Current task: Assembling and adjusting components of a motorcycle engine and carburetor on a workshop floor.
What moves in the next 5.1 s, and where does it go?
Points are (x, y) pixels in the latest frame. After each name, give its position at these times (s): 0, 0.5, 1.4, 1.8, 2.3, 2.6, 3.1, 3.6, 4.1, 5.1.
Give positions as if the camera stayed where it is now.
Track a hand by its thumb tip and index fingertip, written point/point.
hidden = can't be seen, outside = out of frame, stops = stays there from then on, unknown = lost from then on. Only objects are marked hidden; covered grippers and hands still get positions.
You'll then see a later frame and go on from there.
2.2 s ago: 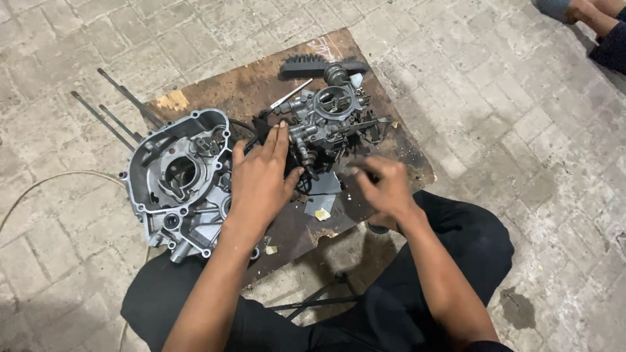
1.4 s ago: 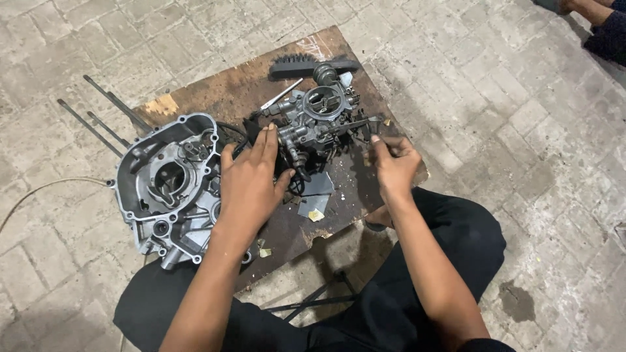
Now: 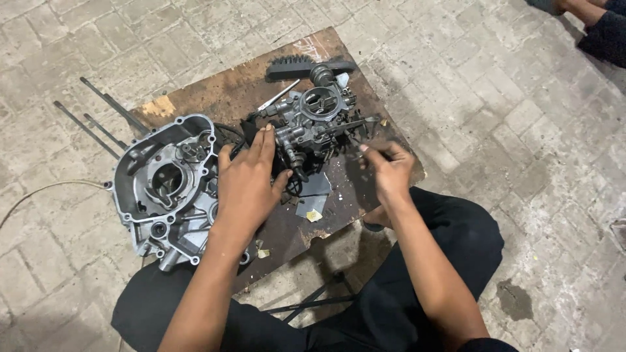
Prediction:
metal carburetor: (312, 124) (312, 122) (310, 122) (311, 123) (311, 122) (312, 124) (312, 125) (312, 125) (315, 125) (326, 136)
small folded sandpaper strip: (358, 144) (359, 136) (355, 124) (355, 125) (334, 137) (335, 136) (349, 129) (306, 141) hidden hidden
left hand: (288, 174)/(268, 129) (286, 172)/(269, 127) (287, 172)/(267, 127) (287, 172)/(269, 128) (287, 172)/(267, 128) (288, 173)/(268, 129) (287, 174)/(268, 129) (287, 176)/(269, 130) (289, 176)/(272, 133) (290, 181)/(280, 159)
right hand: (365, 146)/(370, 147) (363, 138)/(368, 137) (360, 127)/(361, 125) (359, 129)/(360, 128) (336, 138)/(335, 138) (336, 136)/(335, 138) (349, 134)/(351, 132) (309, 144)/(308, 143) (323, 150)/(313, 136) (318, 176)/(317, 172)

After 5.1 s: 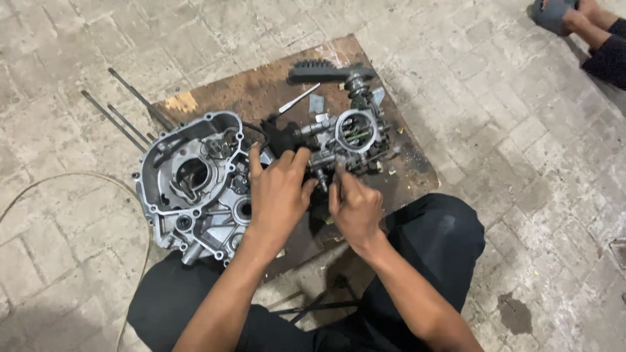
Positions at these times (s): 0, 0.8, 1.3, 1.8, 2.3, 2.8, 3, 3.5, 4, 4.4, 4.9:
small folded sandpaper strip: hidden (347, 164) (339, 170) (339, 174) (332, 185) (343, 178) (346, 174) (341, 177) (333, 177) (332, 172) (332, 170)
left hand: (310, 182)/(304, 160) (310, 188)/(307, 157) (310, 187)/(306, 158) (310, 187)/(306, 159) (311, 181)/(306, 149) (310, 178)/(305, 146) (310, 184)/(305, 152) (307, 191)/(307, 166) stops
right hand: (339, 179)/(337, 175) (354, 169)/(349, 163) (340, 177)/(336, 174) (342, 182)/(337, 178) (340, 185)/(333, 181) (348, 186)/(344, 176) (352, 184)/(347, 171) (342, 187)/(338, 173) (339, 184)/(332, 173) stops

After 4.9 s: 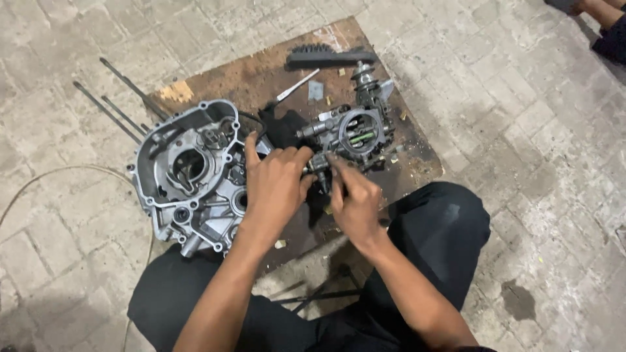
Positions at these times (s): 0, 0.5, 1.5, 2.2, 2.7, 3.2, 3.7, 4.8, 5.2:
small folded sandpaper strip: (330, 159) (337, 159) (330, 160) (335, 175) (333, 171) (329, 165) (330, 166) hidden hidden
right hand: (338, 171)/(329, 161) (344, 166)/(335, 155) (337, 171)/(329, 157) (346, 182)/(334, 173) (341, 178)/(332, 169) (337, 174)/(329, 160) (341, 175)/(331, 161) (335, 184)/(320, 172) (337, 187)/(322, 172)

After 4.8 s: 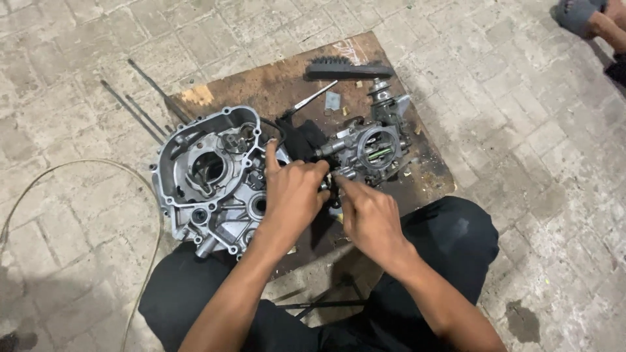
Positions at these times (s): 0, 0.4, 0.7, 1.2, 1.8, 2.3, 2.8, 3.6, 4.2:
right hand: (350, 192)/(336, 179) (352, 195)/(337, 180) (357, 207)/(340, 186) (343, 192)/(331, 172) (361, 211)/(346, 190) (383, 219)/(363, 203) (361, 201)/(344, 186) (363, 191)/(345, 190) (364, 187)/(344, 184)

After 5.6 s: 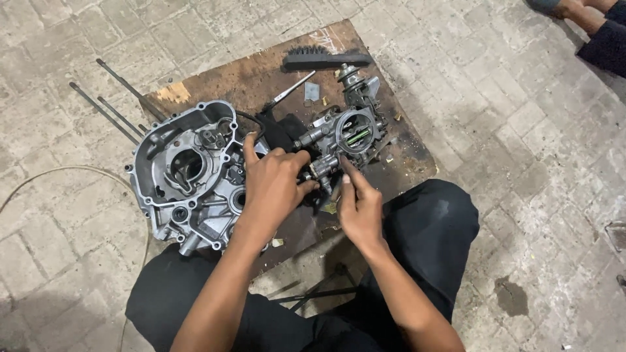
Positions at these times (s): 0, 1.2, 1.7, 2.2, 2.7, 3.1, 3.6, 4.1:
metal carburetor: (347, 139) (346, 141) (346, 137) (338, 128) stops
left hand: (309, 184)/(303, 167) (311, 182)/(303, 165) (311, 180)/(303, 163) (309, 160)/(298, 143) (307, 159)/(296, 138) (305, 158)/(295, 139) stops
right hand: (351, 179)/(341, 159) (348, 183)/(341, 158) (348, 185)/(336, 164) (347, 167)/(339, 145) (334, 154)/(320, 130) (335, 167)/(320, 139) (335, 175)/(322, 146) (336, 174)/(321, 147)

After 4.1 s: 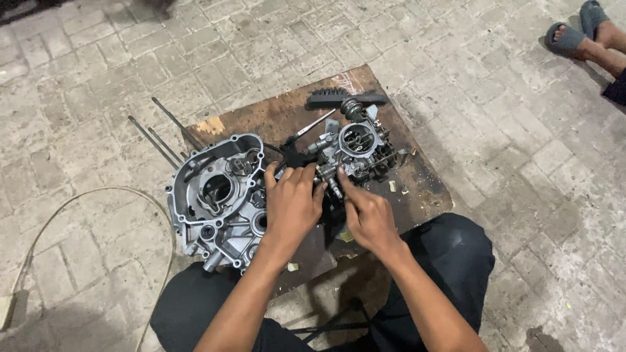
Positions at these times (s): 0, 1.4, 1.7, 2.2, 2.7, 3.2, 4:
small folded sandpaper strip: hidden hidden (418, 146) (400, 159) (405, 160) (386, 159) (387, 155)
left hand: (322, 185)/(313, 169) (318, 189)/(309, 172) (325, 190)/(313, 163) (333, 195)/(317, 158) (331, 207)/(325, 173) stops
right hand: (352, 197)/(338, 172) (384, 189)/(366, 177) (421, 150)/(411, 142) (405, 171)/(396, 175) (414, 169)/(408, 157) (393, 180)/(385, 159) (397, 177)/(388, 159)

